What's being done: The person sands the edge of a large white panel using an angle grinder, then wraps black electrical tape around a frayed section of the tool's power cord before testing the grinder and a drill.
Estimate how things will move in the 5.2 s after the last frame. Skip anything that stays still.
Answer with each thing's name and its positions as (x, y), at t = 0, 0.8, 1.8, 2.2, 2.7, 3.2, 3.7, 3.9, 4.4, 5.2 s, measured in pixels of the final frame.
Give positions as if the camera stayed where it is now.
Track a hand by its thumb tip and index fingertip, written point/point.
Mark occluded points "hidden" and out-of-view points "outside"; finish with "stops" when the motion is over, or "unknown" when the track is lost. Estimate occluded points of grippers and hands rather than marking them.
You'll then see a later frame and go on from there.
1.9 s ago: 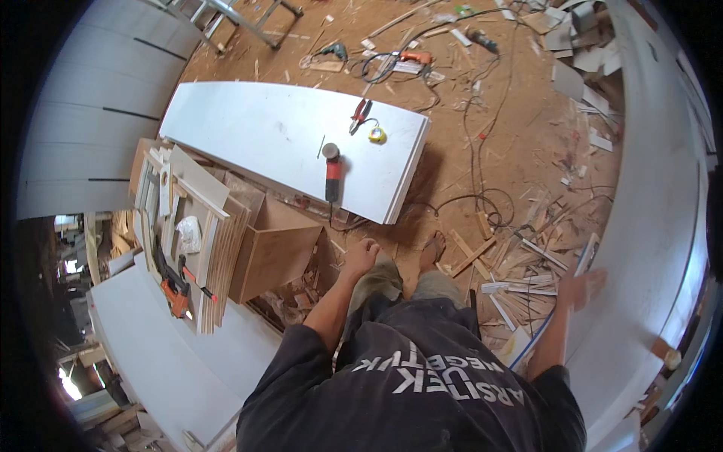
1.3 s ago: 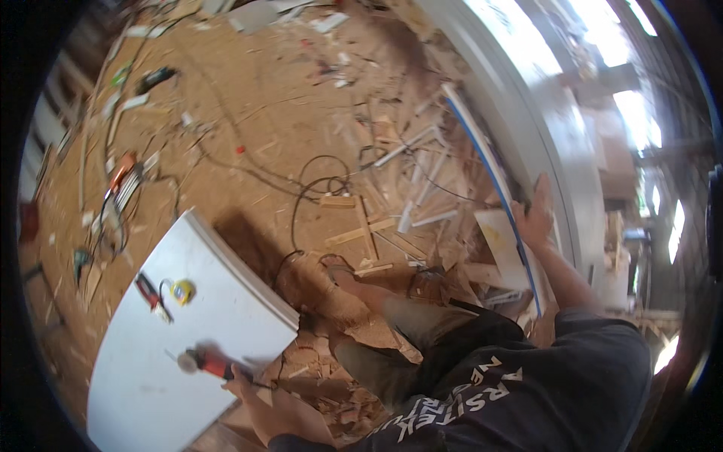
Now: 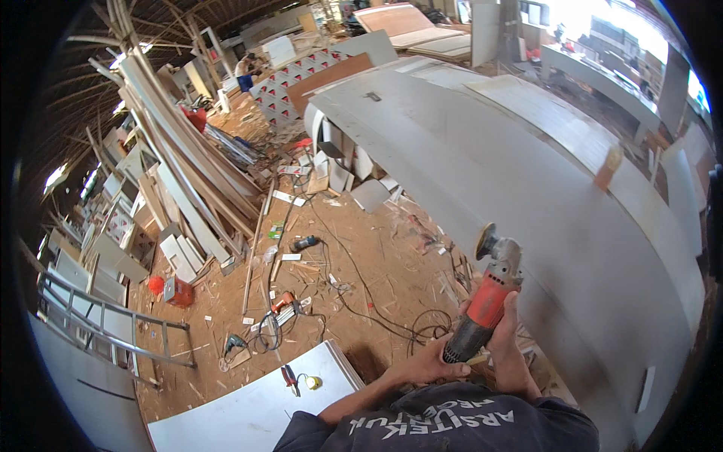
red and black angle grinder: (486, 301) (318, 174) (275, 105) (276, 114) (292, 113) (289, 117) (299, 118) (299, 119) (303, 118) (314, 131)
left hand: (470, 369)/(473, 342) (324, 223)/(335, 206) (267, 141)/(276, 143) (265, 134)/(272, 133) (273, 122)/(281, 123) (312, 109)/(321, 102) (286, 122)/(290, 120) (279, 131)/(278, 134) (281, 133)/(281, 136) (308, 120)/(315, 110)
right hand: (518, 297)/(478, 287) (344, 166)/(334, 172) (292, 104)/(289, 108) (278, 108)/(280, 110) (291, 103)/(295, 108) (290, 111)/(294, 116) (296, 110)/(300, 117) (297, 112)/(301, 118) (307, 119)/(312, 124) (318, 131)/(322, 135)

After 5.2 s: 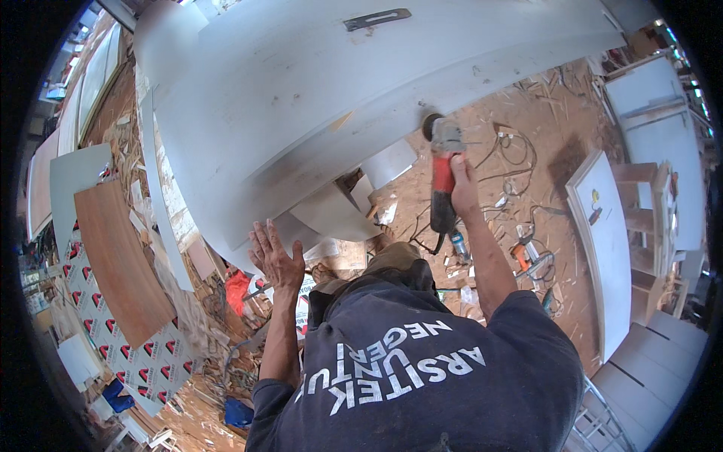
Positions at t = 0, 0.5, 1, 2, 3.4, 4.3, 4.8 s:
red and black angle grinder: (444, 173) (419, 186) (495, 154) (268, 281) (294, 281) (387, 229) (470, 201)
black grinder power cord: (427, 247) (436, 230) (445, 214) hidden hidden hidden hidden
left hand: (296, 244)/(268, 221) (328, 217)/(306, 185) (316, 230)/(291, 201) (267, 321)/(251, 307) (326, 328)/(320, 296) (410, 288)/(406, 260) (476, 265)/(468, 239)
right hand: (454, 158)/(442, 158) (424, 179)/(419, 181) (514, 139)/(499, 137) (266, 286)/(276, 270) (292, 285)/(297, 273) (396, 247)/(396, 228) (487, 217)/(479, 200)

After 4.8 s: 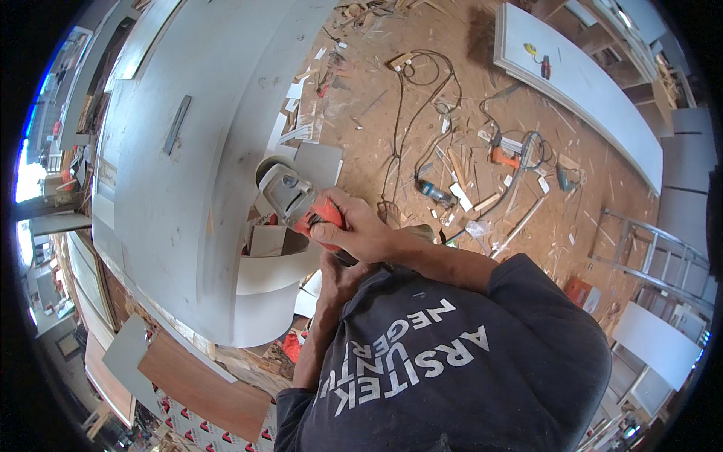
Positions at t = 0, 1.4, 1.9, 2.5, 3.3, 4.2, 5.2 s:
red and black angle grinder: (314, 215) (514, 181) (366, 197) (271, 300) (277, 177) outside outside
black grinder power cord: hidden (395, 243) hidden hidden (372, 251) (365, 58) outside
left hand: (373, 258)/(358, 233) (378, 202)/(380, 211) (392, 258)/(383, 229) (320, 336)/(305, 313) (333, 219)/(322, 178) outside outside
right hand: (317, 231)/(318, 209) (549, 179)/(523, 162) (387, 183)/(362, 180) (270, 301)/(261, 291) (354, 219)/(334, 199) (384, 44)/(389, 44) outside

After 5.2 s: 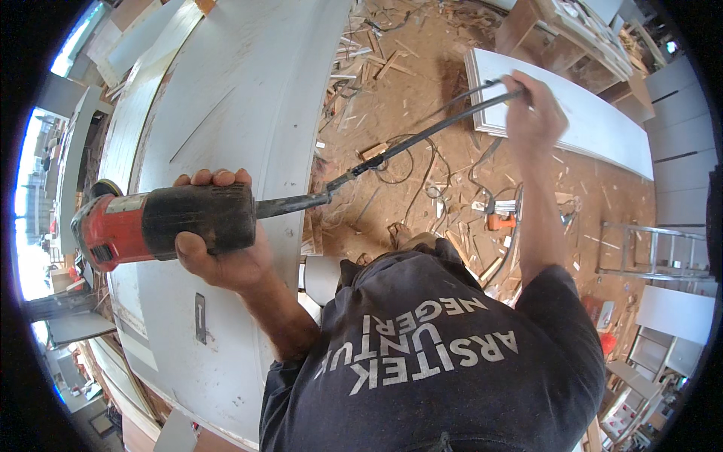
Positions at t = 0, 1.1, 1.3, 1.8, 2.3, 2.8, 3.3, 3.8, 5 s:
red and black angle grinder: (156, 224) (172, 232) (180, 238) (211, 347) outside (361, 435) outside outside (561, 311)
black grinder power cord: (435, 129) (401, 240) (377, 273) (466, 266) (434, 340) (429, 442) outside (416, 416) (422, 316)
left hand: (181, 246)/(180, 178) (203, 246)/(211, 199) (209, 262)/(221, 209) (268, 377)/(257, 289) outside/(353, 414) (412, 437)/(398, 421) outside/(389, 447) (402, 403)/(420, 397) (394, 282)/(397, 283)
right hand: (501, 92)/(505, 85) (404, 270)/(405, 266) (372, 298)/(370, 294) (520, 269)/(521, 267) (444, 348)/(448, 341) (386, 448)/(358, 423) outside outside (597, 311)/(573, 284)

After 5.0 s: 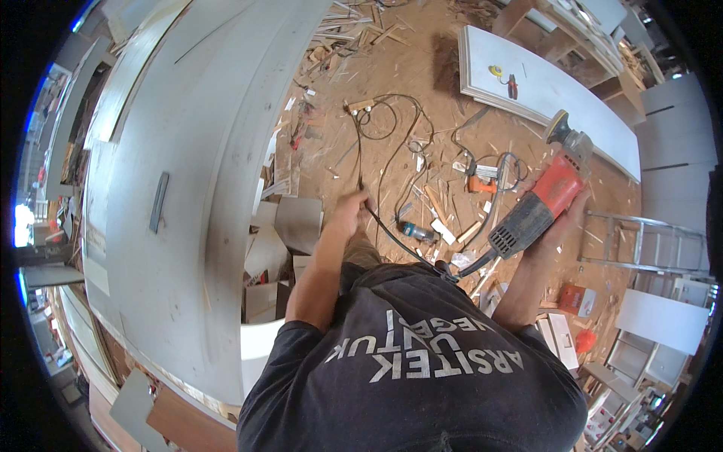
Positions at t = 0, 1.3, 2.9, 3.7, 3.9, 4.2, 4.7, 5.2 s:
red and black angle grinder: (547, 194) (487, 21) (493, 21) outside (259, 2) (255, 5) outside outside
black grinder power cord: (391, 235) (308, 40) (305, 58) (316, 103) (316, 127) (310, 149) (284, 159) (284, 159)
left hand: (363, 192)/(366, 194) outside outside outside (262, 5)/(259, 11) (254, 20)/(245, 30) (257, 6)/(226, 14) (349, 48)/(337, 45)
right hand: (588, 191)/(554, 162) outside outside outside (390, 16)/(391, 31) (387, 53)/(396, 64) (376, 84)/(384, 85) (357, 100)/(359, 93)

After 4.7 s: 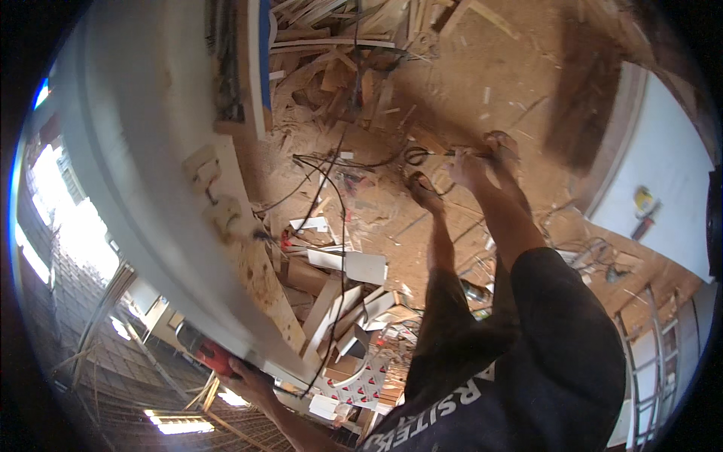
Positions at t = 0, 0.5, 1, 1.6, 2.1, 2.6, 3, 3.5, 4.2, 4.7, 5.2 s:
black grinder power cord: (342, 266) (342, 266) (359, 254) (366, 295) (463, 232) outside (556, 417) (438, 310) (396, 327) (424, 320) (409, 309)
wooden extension socket block: (427, 141) (420, 131) (432, 228) (540, 161) (506, 98) stops
left hand: (228, 360)/(215, 365) (364, 361)/(348, 360) (411, 222)/(413, 223) (377, 290)/(387, 283) (402, 333)/(424, 274) (598, 406)/(625, 394) outside outside outside outside outside
right hand: (445, 165)/(459, 153) (420, 142)/(423, 122) (431, 254)/(436, 214) (551, 261)/(579, 194) unknown

